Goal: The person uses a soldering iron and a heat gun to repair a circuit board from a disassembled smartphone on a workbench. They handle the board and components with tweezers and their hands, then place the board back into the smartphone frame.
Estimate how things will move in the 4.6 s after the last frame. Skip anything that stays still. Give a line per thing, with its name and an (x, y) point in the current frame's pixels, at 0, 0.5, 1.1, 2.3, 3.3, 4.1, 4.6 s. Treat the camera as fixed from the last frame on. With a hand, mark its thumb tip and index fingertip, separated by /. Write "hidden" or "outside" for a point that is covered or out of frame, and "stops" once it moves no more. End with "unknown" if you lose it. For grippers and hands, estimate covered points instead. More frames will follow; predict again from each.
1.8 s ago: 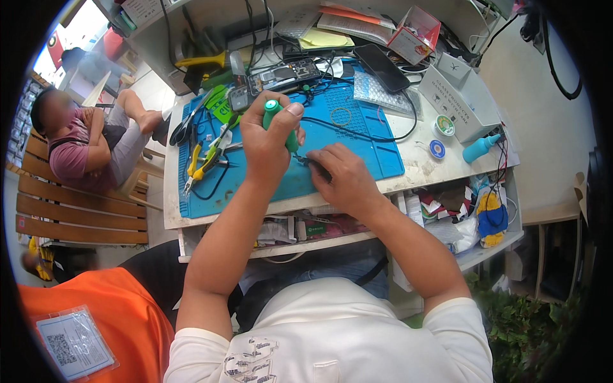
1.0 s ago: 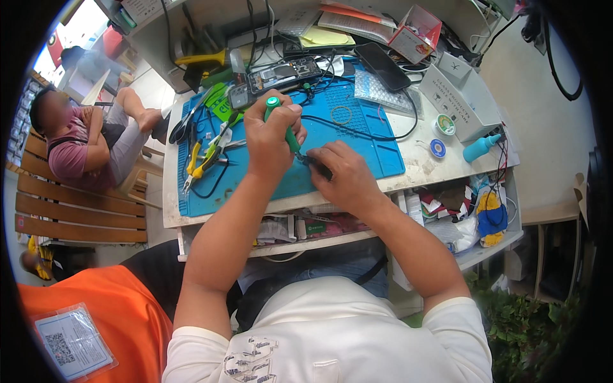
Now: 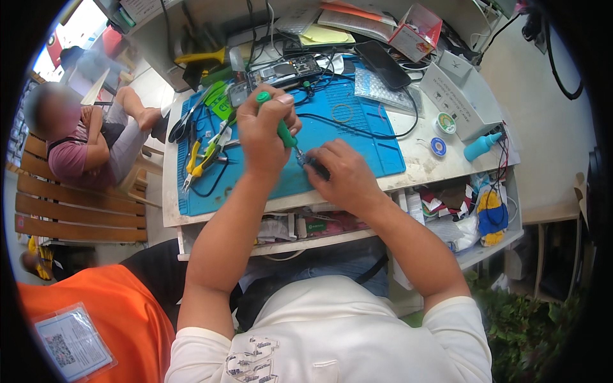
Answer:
green rubber air blower: (276, 122) (271, 117) (278, 119) (283, 125) (282, 125) (294, 128) (276, 121)
left hand: (282, 100)/(280, 105) (277, 91)/(272, 103) (284, 93)/(281, 100) (291, 104)/(285, 111) (293, 103)/(290, 110) (307, 112)/(301, 117) (290, 99)/(283, 102)

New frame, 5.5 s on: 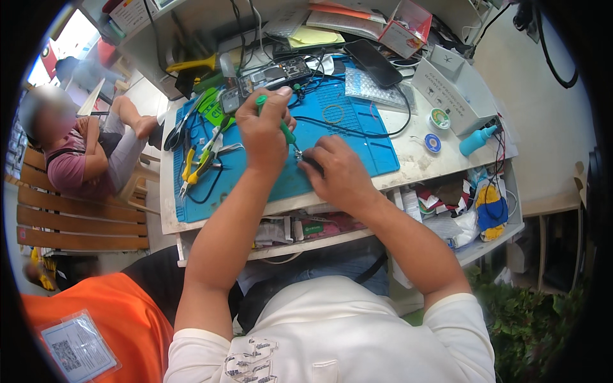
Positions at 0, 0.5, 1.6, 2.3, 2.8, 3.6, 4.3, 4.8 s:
green rubber air blower: (277, 123) (277, 132) (227, 175) (210, 186) stops
small circuit board: (302, 157) (302, 158) (314, 163) (304, 158) (293, 164) stops
left hand: (282, 91)/(280, 106) (287, 104)/(281, 119) (240, 182)/(239, 148) (301, 165)/(299, 158) (286, 177)/(280, 160) (281, 184)/(272, 167) (281, 179)/(276, 158) (232, 126)/(250, 104)
right hand: (304, 167)/(309, 160) (304, 168)/(310, 162) (325, 158)/(322, 150) (396, 170)/(389, 162) unknown

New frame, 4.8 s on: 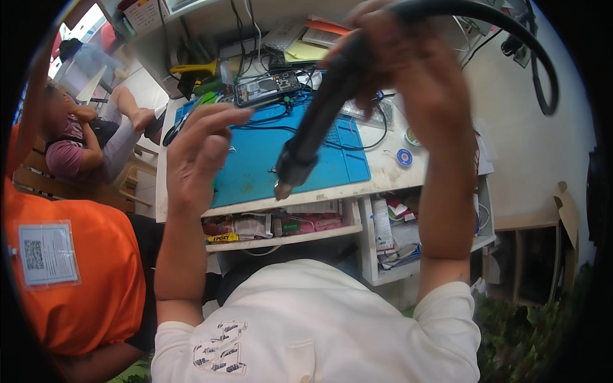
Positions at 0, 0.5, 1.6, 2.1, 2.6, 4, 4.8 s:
small circuit board: (273, 170) (282, 169) (289, 175) (289, 175) (289, 175) (281, 175) (281, 179)
black heat gun with hose: (324, 110) (238, 126) (263, 128) (265, 127) (273, 129) (249, 125) (252, 137)
left hand: (229, 139)/(244, 120) (258, 122)/(247, 117) (284, 127)/(272, 125) (287, 130)/(277, 123) (294, 132)/(283, 123) (266, 119)/(256, 114) (270, 127)/(257, 126)
right hand: (383, 21)/(350, 22) (287, 177)/(290, 160) (283, 194)/(300, 153) (283, 192)/(299, 151) (284, 193)/(302, 149) (287, 185)/(293, 176) (284, 187)/(292, 178)

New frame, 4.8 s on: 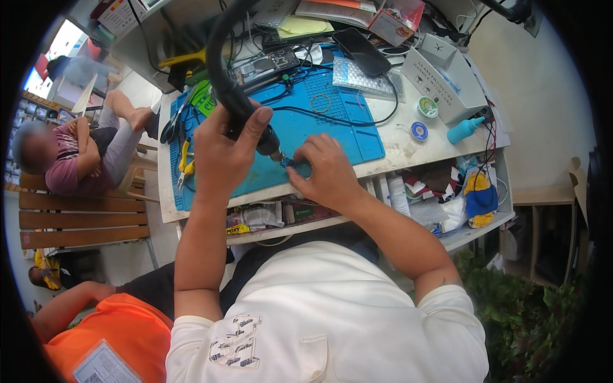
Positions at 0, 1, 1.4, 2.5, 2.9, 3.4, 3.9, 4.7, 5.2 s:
small circuit board: (287, 163) (298, 159) (298, 158) (302, 154) stops
black heat gun with hose: (249, 122) (252, 111) (252, 108) (269, 105) (273, 108) (277, 109) (274, 114) (278, 116) (279, 111)
left hand: (267, 109)/(254, 109) (268, 97)/(256, 97) (270, 95)/(258, 91) (286, 95)/(275, 98) (291, 97)/(280, 94) (296, 101)/(284, 96) (292, 101)/(280, 96) (297, 110)/(286, 103) (301, 105)/(288, 99)
right hand: (292, 171)/(299, 160) (299, 163)/(302, 159) (300, 164)/(306, 152) (298, 168)/(317, 133) (298, 168)/(316, 131) (297, 168)/(316, 125) stops

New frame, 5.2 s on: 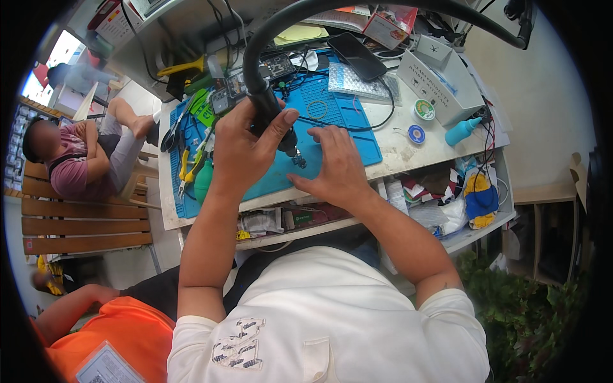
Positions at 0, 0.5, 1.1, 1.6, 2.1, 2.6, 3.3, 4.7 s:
black heat gun with hose: (274, 120) (274, 118) (267, 108) (254, 104) (267, 123) (280, 122) (288, 120) (277, 120)
left hand: (295, 112)/(283, 107) (293, 107)/(280, 102) (291, 103)/(275, 101) (280, 100)/(263, 97) (288, 115)/(274, 114) (301, 117)/(286, 114) (312, 115)/(297, 112) (300, 113)/(285, 111)
right hand: (294, 176)/(310, 132) (295, 176)/(311, 132) (300, 173)/(315, 156) (305, 167)/(312, 162) (301, 194)/(309, 149) (307, 197)/(313, 142) stops

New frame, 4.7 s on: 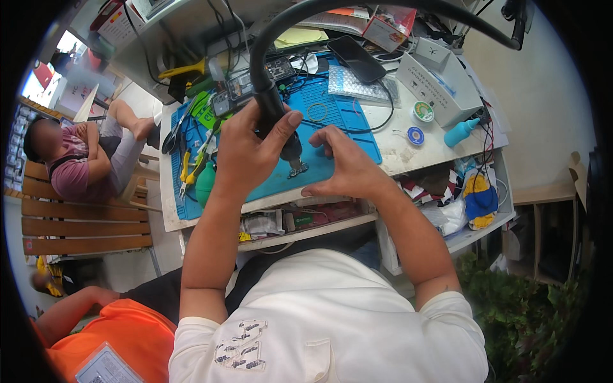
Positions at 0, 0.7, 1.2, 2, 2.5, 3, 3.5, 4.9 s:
black heat gun with hose: (278, 123) (273, 124) (247, 119) (266, 117) (267, 117) (248, 116) (272, 127) hidden
left hand: (301, 115)/(286, 114) (297, 119)/(282, 117) (271, 110)/(258, 110) (291, 109)/(276, 104) (292, 109)/(277, 107) (270, 106)/(256, 106) (289, 113)/(276, 109) (253, 171)/(247, 160)
right hand: (307, 195)/(315, 143) (308, 188)/(310, 148) (308, 172)/(312, 158) (308, 189)/(314, 145) (305, 177)/(314, 150) (297, 179)/(305, 156) (297, 192)/(309, 145) unknown

